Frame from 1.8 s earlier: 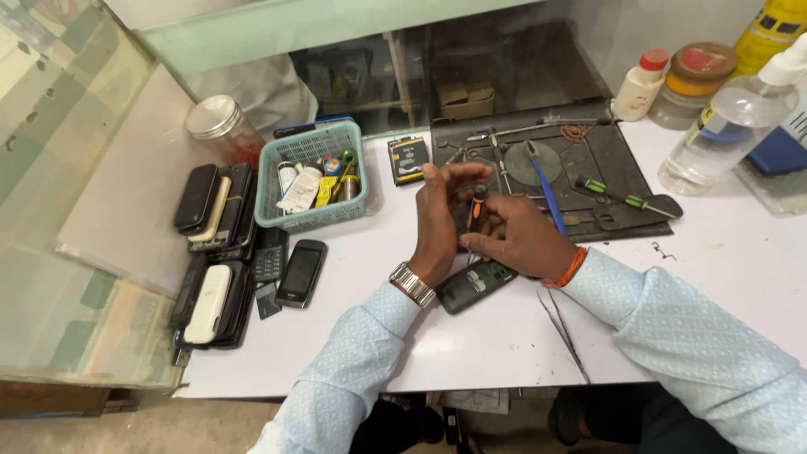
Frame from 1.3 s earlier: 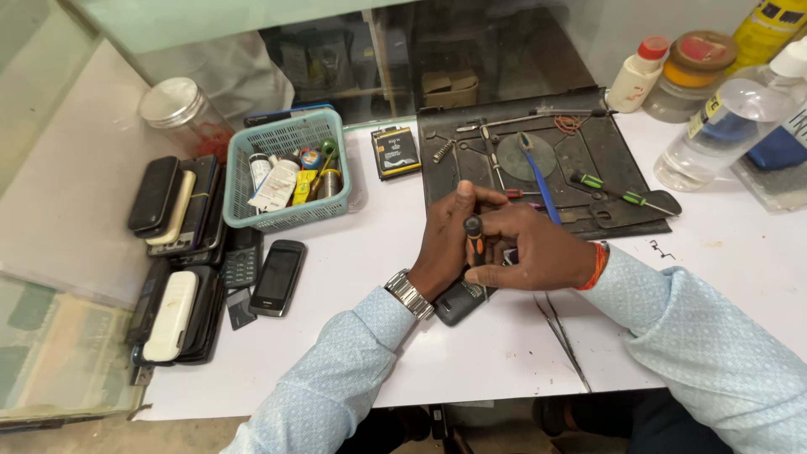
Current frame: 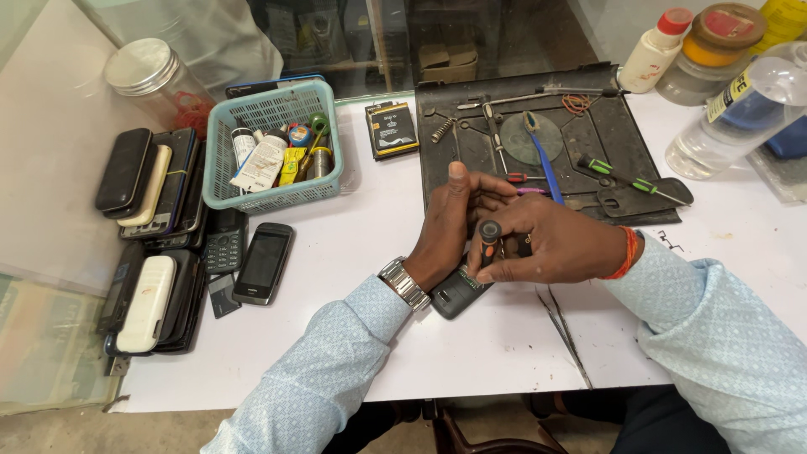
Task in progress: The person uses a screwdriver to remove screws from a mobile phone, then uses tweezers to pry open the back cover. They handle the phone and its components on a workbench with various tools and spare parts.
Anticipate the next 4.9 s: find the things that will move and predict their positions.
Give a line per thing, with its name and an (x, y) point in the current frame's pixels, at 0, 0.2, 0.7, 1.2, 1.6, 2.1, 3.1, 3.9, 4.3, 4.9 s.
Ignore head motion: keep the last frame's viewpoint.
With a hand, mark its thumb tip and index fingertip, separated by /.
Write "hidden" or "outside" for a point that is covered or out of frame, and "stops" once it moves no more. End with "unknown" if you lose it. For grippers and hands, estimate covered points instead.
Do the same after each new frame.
orange and black screwdriver: (488, 248) (489, 246) (485, 246) (483, 208) (482, 217) (467, 252) (506, 175) (489, 189) (509, 177) (482, 265)
black keypad phone without back cover: (464, 285) (465, 284) (463, 286) (468, 279) (468, 279) (466, 268) (467, 279) stops
left hand: (455, 166)/(509, 197) (453, 169)/(507, 198) (450, 168)/(506, 197) (400, 149)/(450, 151) (385, 144)/(434, 147) (385, 143)/(435, 145) (399, 134)/(428, 126) (383, 135)/(397, 131) (400, 141)/(413, 140) (403, 143)/(414, 142)
right hand: (483, 284)/(480, 274) (478, 287)/(493, 268) (475, 289)/(481, 275) (483, 222)/(478, 223) (468, 263)/(467, 216) (470, 299)/(461, 258) (483, 184)/(504, 187) (466, 216)/(481, 193) (490, 190)/(493, 174) (481, 302)/(469, 254)

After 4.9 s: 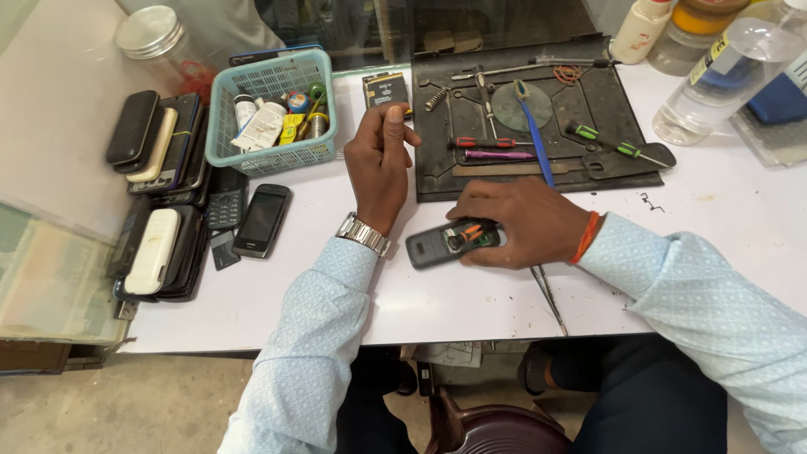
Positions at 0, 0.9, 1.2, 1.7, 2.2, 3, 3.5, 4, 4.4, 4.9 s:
orange and black screwdriver: (473, 232) (512, 164) (519, 158) (532, 157) (517, 200) (584, 168) (585, 168) (590, 161) (589, 163) (653, 152)
black keypad phone without back cover: (451, 242) (481, 154) (487, 146) (496, 141) (474, 149) (473, 148) (473, 148) (470, 138) (475, 151) (443, 160)
left hand: (397, 111)/(410, 113) (469, 146)/(490, 155) (486, 155)/(498, 143) (491, 165)/(500, 138) (480, 149)/(484, 117) (489, 158)/(483, 122) (476, 173)/(474, 120) (480, 157)/(470, 112) (462, 141)/(492, 142) (429, 129)/(473, 135)
right hand: (472, 267)/(461, 222) (499, 181)/(488, 186) (502, 174)/(490, 179) (519, 168)/(501, 176) (484, 193)/(478, 151) (554, 137)/(534, 130) (554, 136)/(533, 129) (558, 130)/(536, 125) (558, 131)/(533, 128) (640, 107)/(600, 102)

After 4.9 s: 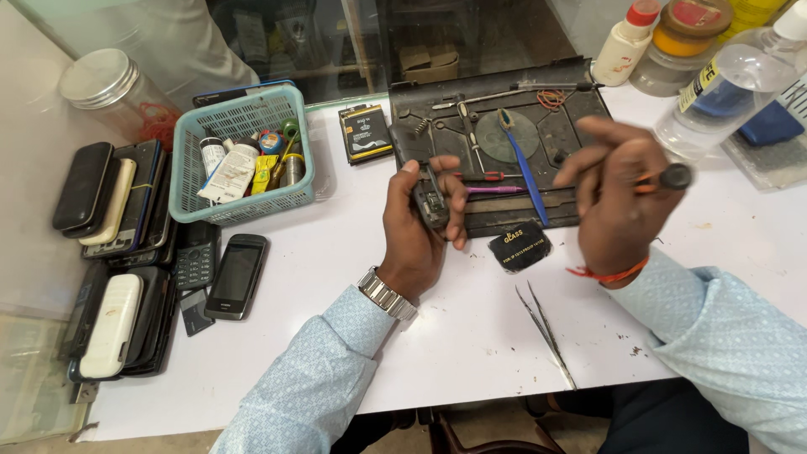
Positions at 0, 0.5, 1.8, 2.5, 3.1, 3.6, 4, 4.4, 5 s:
orange and black screwdriver: (648, 184) (716, 145) (518, 214) (535, 188) (539, 193) (532, 199) (526, 207) (528, 209) (557, 172)
black keypad phone without back cover: (429, 198) (379, 169) (391, 164) (431, 167) (445, 174) (447, 169) (463, 173) (469, 174) (491, 158)
left hand: (412, 163)/(458, 166) (373, 157)/(400, 141) (382, 163)/(417, 144) (388, 152)/(457, 143) (413, 157)/(468, 167) (445, 163)/(460, 153) (445, 165)/(479, 164) (447, 164)/(486, 146) (449, 163)/(464, 149)
right hand: (633, 140)/(589, 131) (723, 108)/(679, 83) (486, 214)/(484, 209) (511, 193)/(506, 177) (509, 188)/(501, 184) (497, 196)/(497, 192) (489, 207)/(501, 202) (490, 204)/(512, 221) (514, 171)/(523, 194)

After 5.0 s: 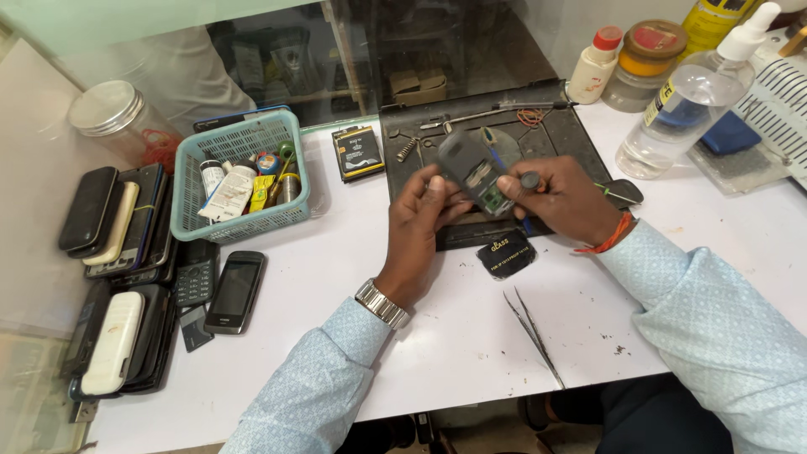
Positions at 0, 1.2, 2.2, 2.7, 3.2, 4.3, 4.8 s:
orange and black screwdriver: (540, 184) (515, 215) (477, 180) (510, 171) (493, 172) (454, 152) (448, 177)
black keypad phone without back cover: (477, 173) (469, 202) (451, 166) (450, 168) (450, 171) (402, 179) (421, 212)
left hand: (438, 178)/(451, 166) (409, 174)/(450, 158) (375, 183)/(402, 171) (368, 183)/(397, 173) (373, 183)/(401, 173) (355, 176)/(362, 158) (388, 158)/(406, 178)
right hand: (499, 184)/(509, 206) (473, 236)/(478, 185) (463, 190)/(465, 142) (482, 153)/(491, 112) (474, 185)/(483, 145) (424, 177)/(421, 171) (428, 193)/(426, 195)

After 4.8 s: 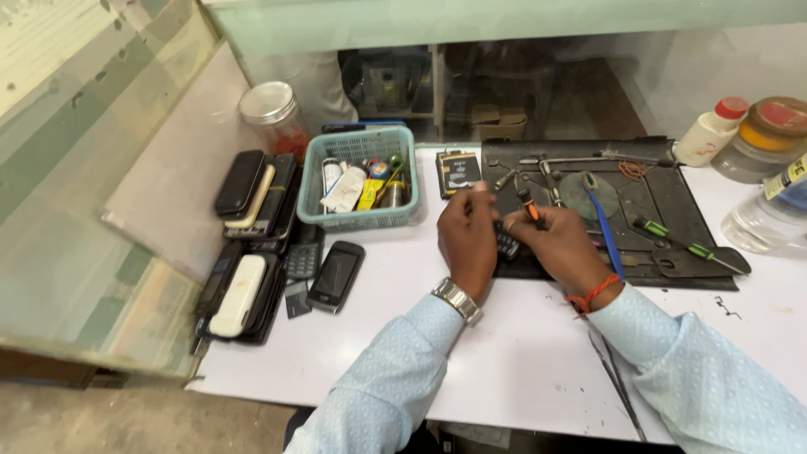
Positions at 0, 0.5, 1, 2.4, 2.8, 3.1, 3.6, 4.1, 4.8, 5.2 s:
orange and black screwdriver: (532, 212) (509, 225) (490, 253) (475, 259) (517, 228) (609, 227) (614, 250) (634, 234) (682, 239) (655, 240)
black keypad phone without back cover: (503, 240) (505, 241) (486, 249) (438, 231) stops
black phone with silver trim: (240, 183) (240, 183) (240, 183) (239, 164) (413, 200) (540, 204) (537, 224) (536, 218) (557, 223) (538, 219)
left hand: (483, 183)/(493, 205) (484, 185)/(479, 192) (469, 177)/(468, 182) (241, 156)/(236, 167) (396, 193)/(409, 199) (508, 177)/(560, 201) (497, 200)/(556, 224) (500, 192)/(559, 198) (540, 197)/(574, 198) (524, 192)/(548, 191)
right hand: (510, 223)/(506, 225) (493, 261)/(495, 237) (480, 265)/(484, 247) (465, 259)/(462, 232) (496, 219)/(500, 188) (582, 198)/(578, 174) (589, 218)/(566, 199) (612, 205)/(585, 190) (695, 210)/(619, 186) (634, 195)/(600, 188)

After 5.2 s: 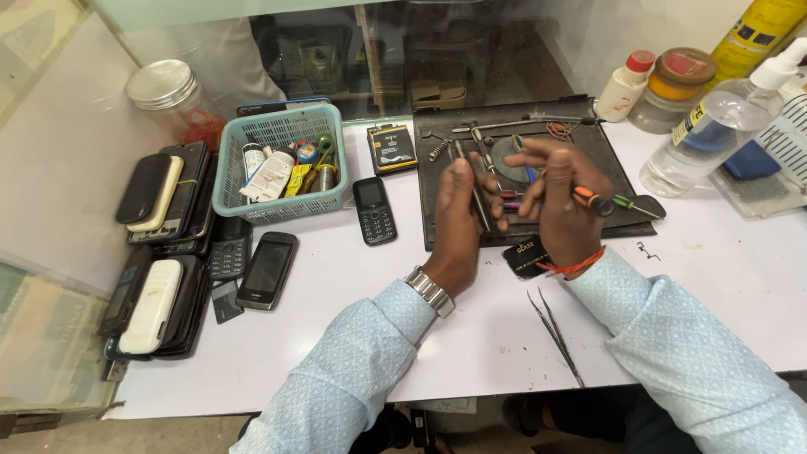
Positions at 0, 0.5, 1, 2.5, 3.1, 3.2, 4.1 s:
orange and black screwdriver: (583, 195) (548, 215) (516, 234) (529, 237) (514, 245) (513, 245) (487, 260)
black phone with silver trim: (472, 187) (440, 179) (430, 187) (448, 193) (447, 197) (448, 197) (447, 181)
left hand: (457, 161)/(483, 159) (414, 160)/(449, 155) (394, 173)/(445, 159) (416, 180)/(449, 170) (417, 159)/(439, 163) (421, 158)/(439, 164) (448, 157)/(454, 149)
right hand: (559, 154)/(530, 150) (505, 174)/(494, 168) (470, 214)/(469, 195) (473, 219)/(474, 191) (473, 231)/(475, 212) (474, 232)/(474, 211) (468, 225)/(468, 193)

